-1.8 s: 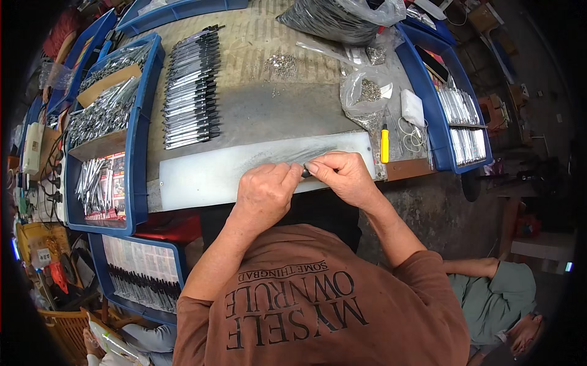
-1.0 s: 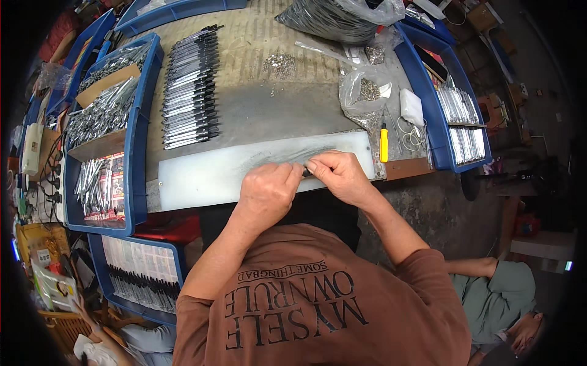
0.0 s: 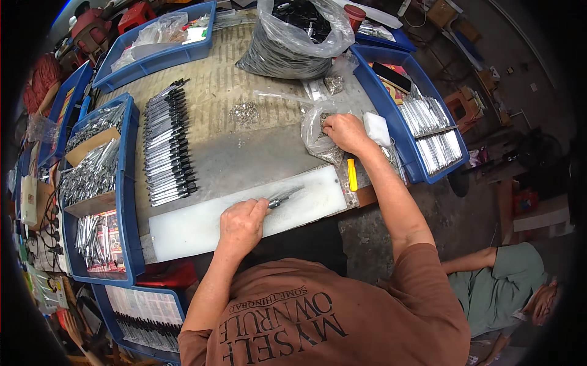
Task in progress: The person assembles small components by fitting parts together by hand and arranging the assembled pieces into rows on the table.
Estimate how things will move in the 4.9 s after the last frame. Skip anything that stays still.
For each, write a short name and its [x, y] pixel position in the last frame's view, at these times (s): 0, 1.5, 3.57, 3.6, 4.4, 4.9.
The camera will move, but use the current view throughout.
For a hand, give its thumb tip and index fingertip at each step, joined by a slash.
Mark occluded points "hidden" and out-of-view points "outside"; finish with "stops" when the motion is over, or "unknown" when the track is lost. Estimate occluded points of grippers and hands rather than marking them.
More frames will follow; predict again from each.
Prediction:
silver compass with black head: [271, 204] [276, 203] [272, 209] [272, 209] [269, 207] [168, 157]
left hand: [267, 209]/[264, 205] [272, 209]/[269, 204] [269, 213]/[265, 211] [268, 213]/[265, 211] [265, 212]/[261, 207] [179, 157]/[177, 149]
right hand: [326, 128]/[327, 127] [287, 201]/[293, 200] [277, 201]/[276, 204] [277, 201]/[276, 203] [276, 197]/[277, 195] [277, 196]/[277, 193]

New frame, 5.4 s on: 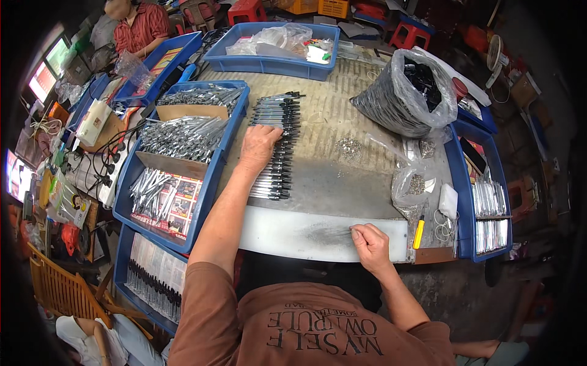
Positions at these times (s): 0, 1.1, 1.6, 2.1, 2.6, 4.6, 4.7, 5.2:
silver metal compass leg: hidden hidden hidden [172, 190] [174, 188] [300, 232] stops
left hand: [275, 137]/[281, 132] [282, 164]/[283, 153] [169, 188]/[164, 182] [174, 197]/[170, 195] [178, 179]/[174, 178] [298, 219]/[297, 220] [297, 220]/[295, 221] [300, 223]/[300, 223]
right hand: [354, 231]/[354, 228] [358, 229]/[358, 226] [359, 228]/[359, 225] [360, 227]/[360, 225] [359, 229]/[359, 226] [472, 202]/[471, 198] [471, 204]/[471, 200] [476, 195]/[478, 196]

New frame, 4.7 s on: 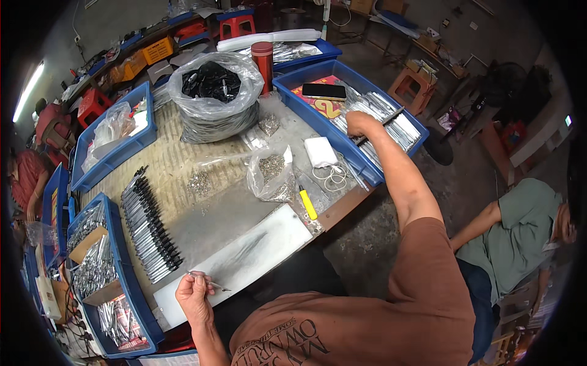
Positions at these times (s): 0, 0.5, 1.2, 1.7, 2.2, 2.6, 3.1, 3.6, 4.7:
silver metal compass leg: [211, 283] [211, 283] [246, 262] [242, 265] [244, 265] stops
silver metal compass leg: hidden [343, 110] [254, 252] [247, 261] [248, 261] stops
left hand: [199, 274]/[201, 275] [202, 276]/[204, 275] [242, 255]/[245, 249] [240, 259]/[243, 253] [242, 260]/[245, 254] [244, 260]/[247, 259] [243, 260]/[248, 259] [244, 260]/[248, 256] [245, 260]/[250, 262]
right hand: [355, 132]/[353, 128] [349, 123]/[353, 121] [264, 264]/[267, 261] [256, 270]/[259, 268] [257, 270]/[261, 269] stops

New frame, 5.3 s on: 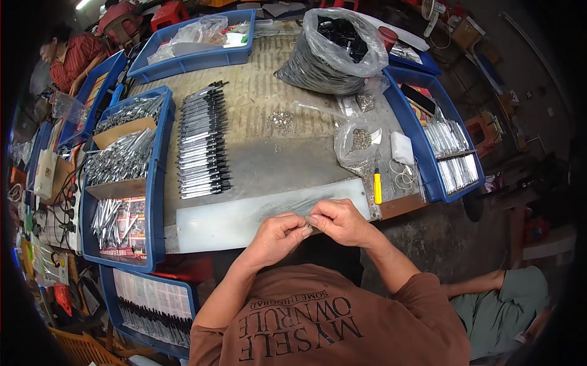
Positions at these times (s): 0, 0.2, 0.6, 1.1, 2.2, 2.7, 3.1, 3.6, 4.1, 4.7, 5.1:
silver metal compass leg: [304, 223] [304, 210] [300, 204] [293, 203] [292, 210] [296, 222] [296, 232] [301, 236] [304, 236] [304, 233] [302, 220]
silver metal compass leg: [306, 221] [306, 207] [303, 202] [296, 200] [293, 207] [297, 220] [297, 231] [302, 234] [305, 234] [305, 231] [302, 217]
black plastic compass head: hidden hidden hidden hidden [320, 188] [313, 216] [307, 229] [310, 234] [312, 234] [312, 231] [311, 216]
left hand: [309, 232]/[307, 232] [307, 213]/[305, 206] [298, 206]/[295, 207] [292, 206]/[287, 207] [291, 212]/[286, 210] [294, 224]/[290, 221] [294, 235]/[294, 226] [295, 239]/[297, 231] [304, 238]/[299, 233] [304, 236]/[300, 228] [300, 223]/[298, 217]
right hand: [310, 222]/[314, 220] [310, 201]/[315, 206] [312, 189]/[316, 194] [351, 51]/[346, 48] [323, 194]/[325, 183] [319, 222]/[319, 212] [316, 233]/[314, 225] [314, 240]/[316, 230] [318, 241]/[316, 229] [318, 237]/[318, 224] [328, 219]/[323, 203]

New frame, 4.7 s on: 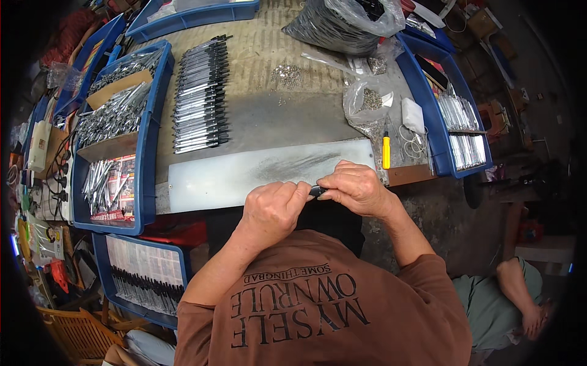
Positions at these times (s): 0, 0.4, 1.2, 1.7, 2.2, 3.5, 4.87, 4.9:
silver metal compass leg: [308, 193] [306, 178] [304, 173] [302, 171] [303, 170] [304, 170] stops
silver metal compass leg: [309, 190] [307, 176] [305, 171] [304, 169] [304, 168] stops
black plastic compass head: [317, 191] [316, 175] [314, 171] stops
left hand: [307, 196]/[304, 187] [303, 181]/[303, 175] unknown
right hand: [323, 199]/[323, 184] [334, 179]/[331, 161] [366, 108]/[366, 106] [365, 107]/[366, 107] [368, 107]/[369, 107] [371, 106]/[369, 105] [326, 166]/[325, 162] [327, 167]/[325, 162]

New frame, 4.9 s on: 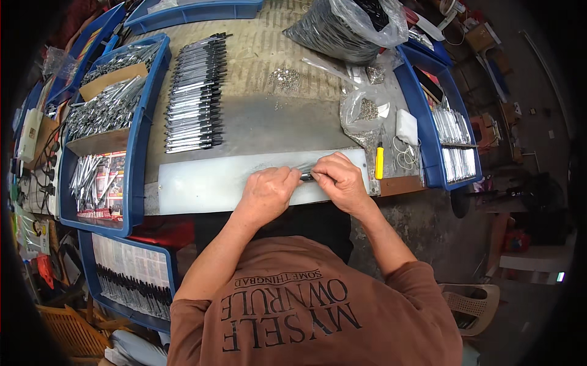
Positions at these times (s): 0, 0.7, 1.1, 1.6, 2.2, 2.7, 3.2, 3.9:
right hand: [318, 175]/[317, 170] [317, 176]/[318, 172] [316, 174]/[322, 171] [315, 176]/[321, 173] [315, 176]/[319, 169] [340, 145]/[338, 139] [360, 116]/[359, 114] [360, 116]/[358, 115]

